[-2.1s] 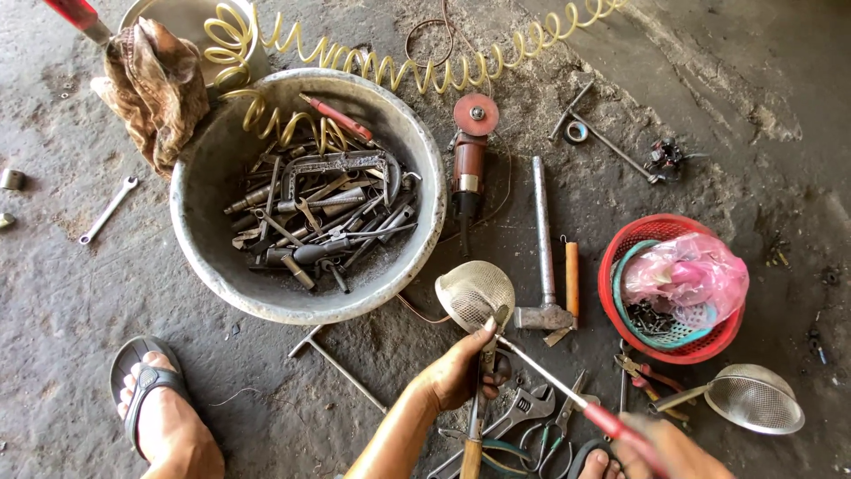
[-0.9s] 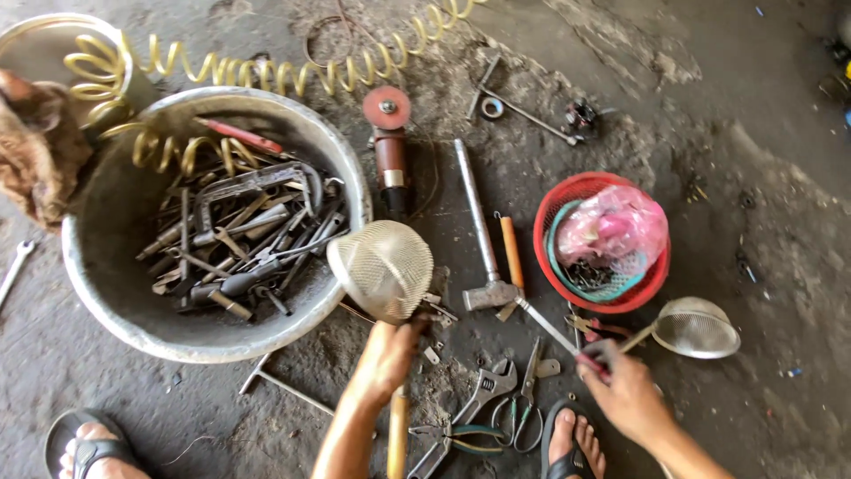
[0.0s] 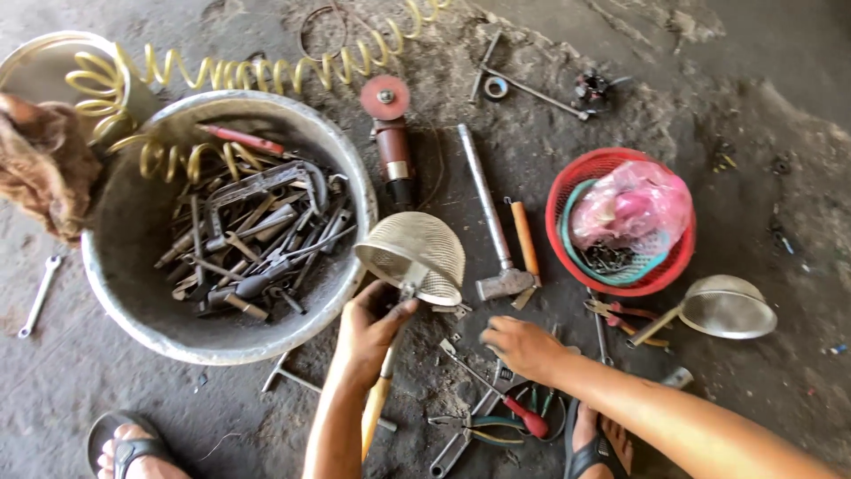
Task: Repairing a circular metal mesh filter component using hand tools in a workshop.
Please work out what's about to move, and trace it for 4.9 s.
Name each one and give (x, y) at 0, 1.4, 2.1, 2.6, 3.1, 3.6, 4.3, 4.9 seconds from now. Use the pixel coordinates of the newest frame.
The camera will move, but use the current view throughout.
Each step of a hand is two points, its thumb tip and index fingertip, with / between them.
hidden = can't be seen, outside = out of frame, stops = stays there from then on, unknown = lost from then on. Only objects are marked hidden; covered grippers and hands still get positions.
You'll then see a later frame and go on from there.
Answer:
metal mesh strainer with wooden handle: (411, 266) (460, 276) (478, 277) (476, 275) (472, 274) (473, 276) (490, 283) (424, 274)
left hand: (412, 302)/(405, 281) (456, 341)/(439, 320) (471, 348)/(453, 320) (469, 346)/(450, 320) (468, 344)/(452, 319) (470, 345)/(454, 321) (483, 353)/(464, 325) (441, 311)/(445, 304)
right hand: (496, 350)/(488, 336) (461, 323)/(463, 307) (469, 324)/(472, 309) (477, 306)/(483, 297) (498, 333)/(490, 317) (497, 331)/(484, 307) (480, 334)/(476, 313) (517, 391)/(526, 365)

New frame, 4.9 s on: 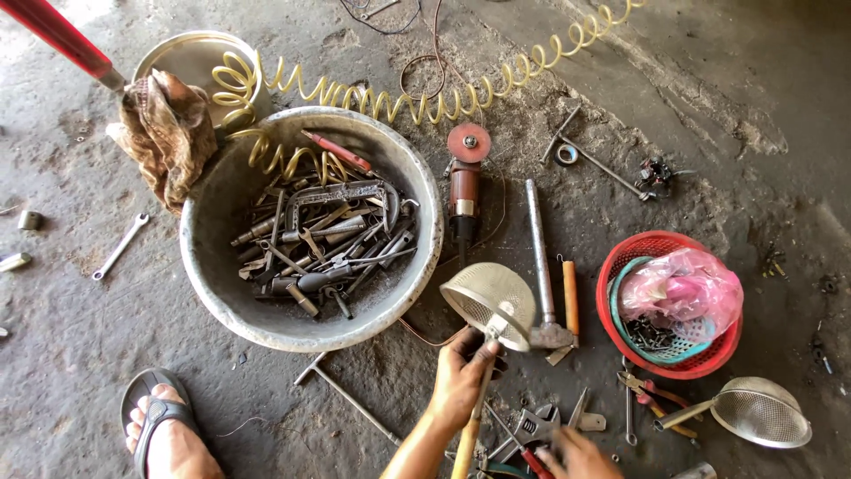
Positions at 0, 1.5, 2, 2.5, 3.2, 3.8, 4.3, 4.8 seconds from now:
metal mesh strainer with wooden handle: (489, 307) (477, 300) (481, 298) (484, 297) (483, 300) (479, 298) (469, 295) (467, 290)
red-handled screwdriver: (521, 448) hidden hidden (595, 445) (610, 445) (642, 466) (658, 473) outside
left hand: (500, 346)/(502, 340) (512, 343)/(494, 320) (520, 342)/(500, 320) (499, 339)/(502, 327) (508, 339)/(505, 323) (502, 336)/(507, 325) (495, 333)/(496, 317) (491, 328)/(492, 313)

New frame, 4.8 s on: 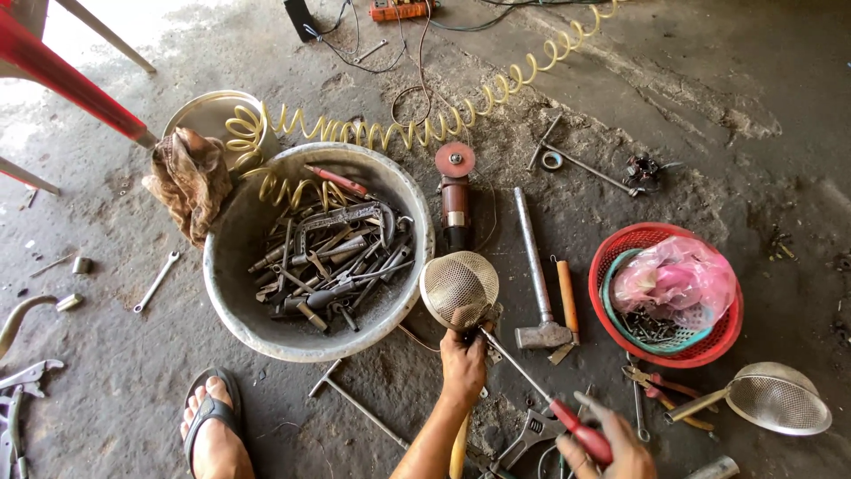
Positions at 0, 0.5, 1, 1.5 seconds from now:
right hand: (579, 426)/(562, 411) (573, 430)/(582, 400) (562, 434)/(578, 395) (584, 419)/(566, 412)

